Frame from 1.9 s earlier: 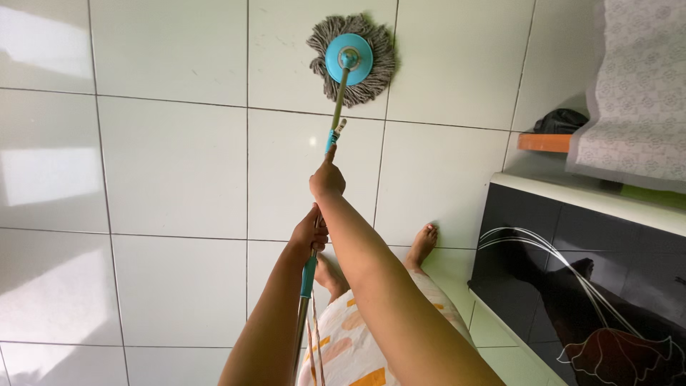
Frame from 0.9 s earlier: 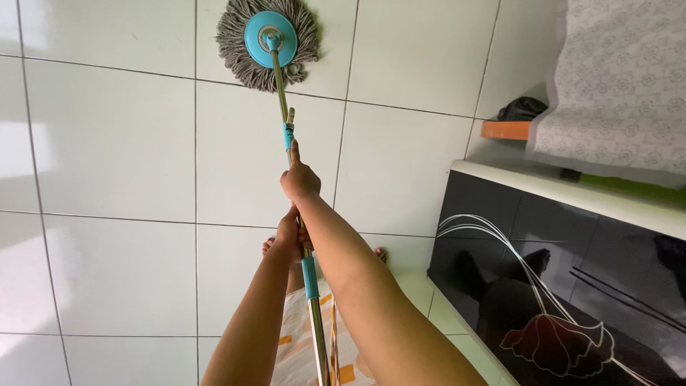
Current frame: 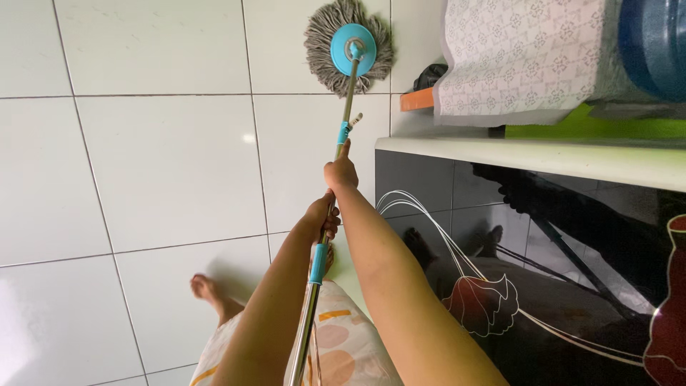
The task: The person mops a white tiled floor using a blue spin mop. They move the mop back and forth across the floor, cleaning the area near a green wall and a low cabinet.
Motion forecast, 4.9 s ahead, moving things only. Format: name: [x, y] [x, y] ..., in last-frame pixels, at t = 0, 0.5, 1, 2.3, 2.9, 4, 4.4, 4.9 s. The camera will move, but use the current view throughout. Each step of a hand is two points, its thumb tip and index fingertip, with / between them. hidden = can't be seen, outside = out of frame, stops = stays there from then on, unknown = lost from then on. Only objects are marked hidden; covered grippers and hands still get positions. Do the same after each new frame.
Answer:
blue spin mop with metal handle: [344, 131] [299, 136] [167, 151] [244, 183] [345, 186] [104, 234] [13, 295] [80, 278]
left hand: [331, 187]/[331, 213] [267, 187]/[266, 213] [172, 222]/[184, 245] [247, 248]/[248, 276] [327, 237]/[326, 262] [128, 306]/[143, 316] [63, 357]/[80, 350] [115, 341]/[134, 343]
right hand: [333, 165]/[351, 139] [282, 162]/[312, 139] [181, 188]/[189, 149] [252, 213]/[264, 179] [333, 208]/[353, 186] [135, 263]/[133, 225] [55, 313]/[41, 278] [113, 296]/[113, 263]

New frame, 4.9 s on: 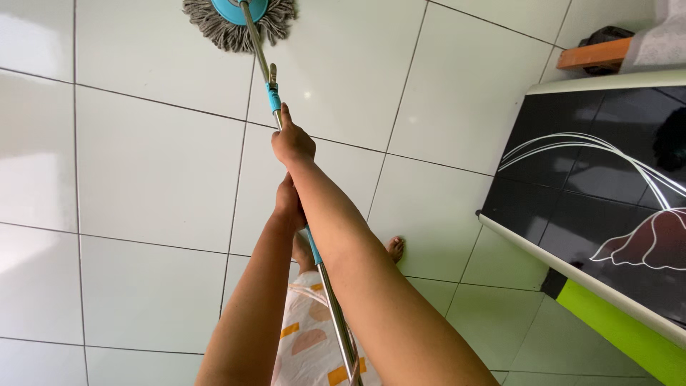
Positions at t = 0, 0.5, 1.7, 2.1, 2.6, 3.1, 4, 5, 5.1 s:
blue spin mop with metal handle: [274, 99] [416, 113] [342, 135] [245, 140] [302, 157] [410, 168] [398, 193] [269, 215] [282, 220]
left hand: [290, 170]/[310, 177] [399, 175]/[398, 199] [311, 196]/[312, 221] [253, 216]/[270, 219] [326, 226]/[342, 225] [407, 232]/[407, 254] [361, 236]/[347, 258] [273, 283]/[280, 305] [289, 285]/[295, 307]
right hand: [281, 136]/[288, 104] [395, 142]/[415, 122] [325, 160]/[349, 141] [249, 175]/[260, 143] [309, 188]/[315, 157] [400, 197]/[414, 172] [371, 201]/[399, 194] [269, 235]/[280, 209] [279, 238]/[291, 214]

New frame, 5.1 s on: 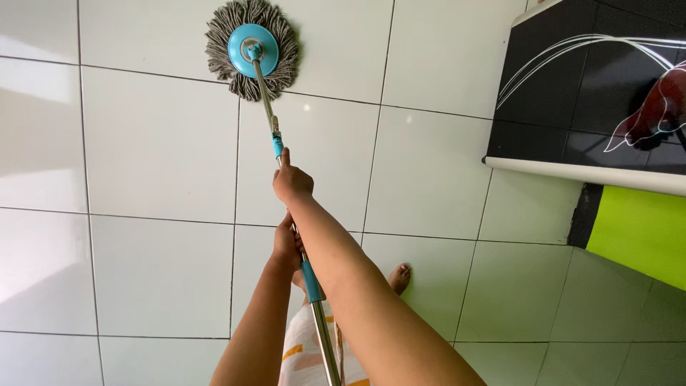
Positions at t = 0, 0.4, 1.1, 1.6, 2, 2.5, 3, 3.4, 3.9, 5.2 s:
blue spin mop with metal handle: [278, 145] [357, 146] [468, 174] [432, 186] [345, 192] [253, 207] [293, 223] [391, 220] [457, 232] [245, 259]
left hand: [290, 207]/[297, 227] [368, 209]/[370, 228] [448, 227]/[444, 246] [403, 230]/[396, 253] [323, 252]/[316, 275] [266, 278]/[281, 273] [316, 288]/[329, 289] [401, 285]/[404, 300] [436, 282]/[433, 304] [275, 314]/[287, 314]
right hand: [278, 171]/[288, 148] [350, 170]/[361, 151] [446, 189]/[461, 181] [407, 198]/[425, 192] [331, 212]/[351, 195] [259, 231]/[266, 204] [301, 244]/[304, 222] [382, 236]/[393, 217] [438, 243]/[453, 233] [259, 275]/[258, 247]

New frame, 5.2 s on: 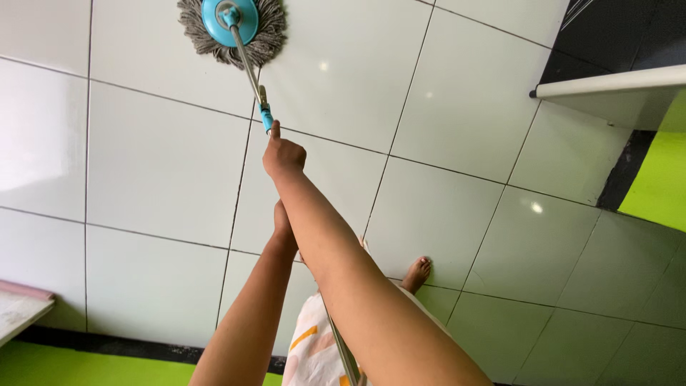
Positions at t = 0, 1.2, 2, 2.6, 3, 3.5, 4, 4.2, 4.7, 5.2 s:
blue spin mop with metal handle: [267, 119] [511, 159] [381, 164] [307, 185] [354, 187] [459, 207] [542, 224] [566, 229] [599, 239] [556, 240]
left hand: [296, 183]/[309, 186] [495, 218]/[494, 237] [358, 226]/[358, 252] [315, 264]/[328, 260] [364, 261]/[372, 277] [441, 264]/[437, 290] [516, 267]/[512, 292] [543, 268]/[538, 291] [577, 269]/[568, 287] [531, 276]/[525, 299]
right hand: [278, 150]/[280, 119] [481, 178]/[496, 167] [362, 188]/[382, 169] [307, 213]/[315, 184] [347, 211]/[357, 185] [431, 225]/[450, 207] [505, 233]/[522, 224] [530, 236]/[545, 230] [564, 243]/[579, 241] [519, 239]/[537, 235]

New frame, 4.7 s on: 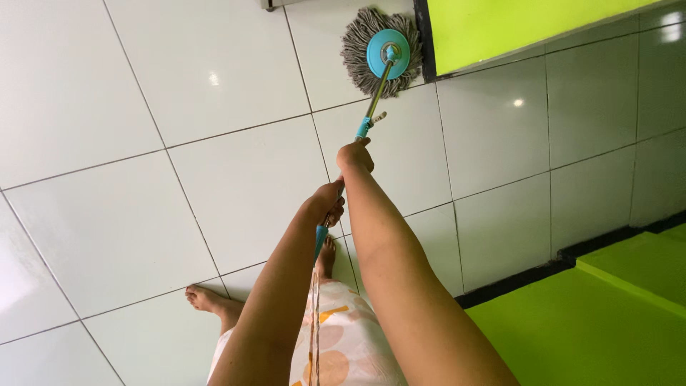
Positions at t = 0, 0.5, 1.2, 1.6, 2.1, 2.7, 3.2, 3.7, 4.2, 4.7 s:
blue spin mop with metal handle: [364, 128] [299, 155] [94, 250] [26, 303] [88, 267] [257, 168] [333, 150] [237, 206] [139, 275] [193, 243]
left hand: [343, 172]/[335, 197] [268, 210]/[264, 238] [113, 320]/[128, 341] [74, 352]/[87, 365] [143, 309]/[154, 320] [280, 225]/[285, 249] [327, 203]/[326, 228] [248, 267]/[253, 292] [186, 327]/[193, 329] [248, 282]/[259, 292]
right hand: [352, 148]/[373, 137] [290, 172]/[313, 156] [115, 271]/[129, 237] [66, 323]/[68, 289] [125, 288]/[125, 259] [270, 198]/[275, 173] [329, 177]/[340, 157] [247, 231]/[258, 204] [179, 289]/[170, 260] [226, 257]/[214, 229]

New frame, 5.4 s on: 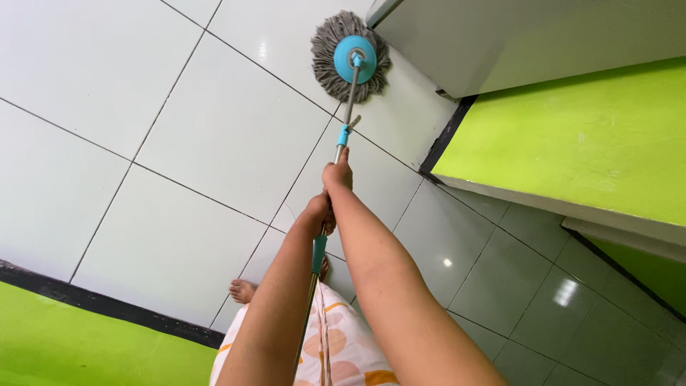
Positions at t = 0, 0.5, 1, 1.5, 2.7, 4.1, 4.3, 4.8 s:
blue spin mop with metal handle: [344, 136] [279, 147] [132, 172] [91, 217] [340, 187] [203, 294] [239, 273] [328, 196]
left hand: [327, 185]/[328, 206] [260, 201]/[256, 223] [137, 237]/[153, 255] [124, 273]/[146, 278] [335, 239]/[338, 259] [254, 330]/[262, 338] [287, 309]/[300, 317] [354, 240]/[369, 258]
right hand: [334, 163]/[351, 145] [269, 176]/[289, 157] [150, 207]/[156, 173] [128, 246]/[119, 211] [334, 212]/[346, 189] [235, 305]/[219, 279] [268, 283]/[253, 258] [343, 216]/[337, 188]

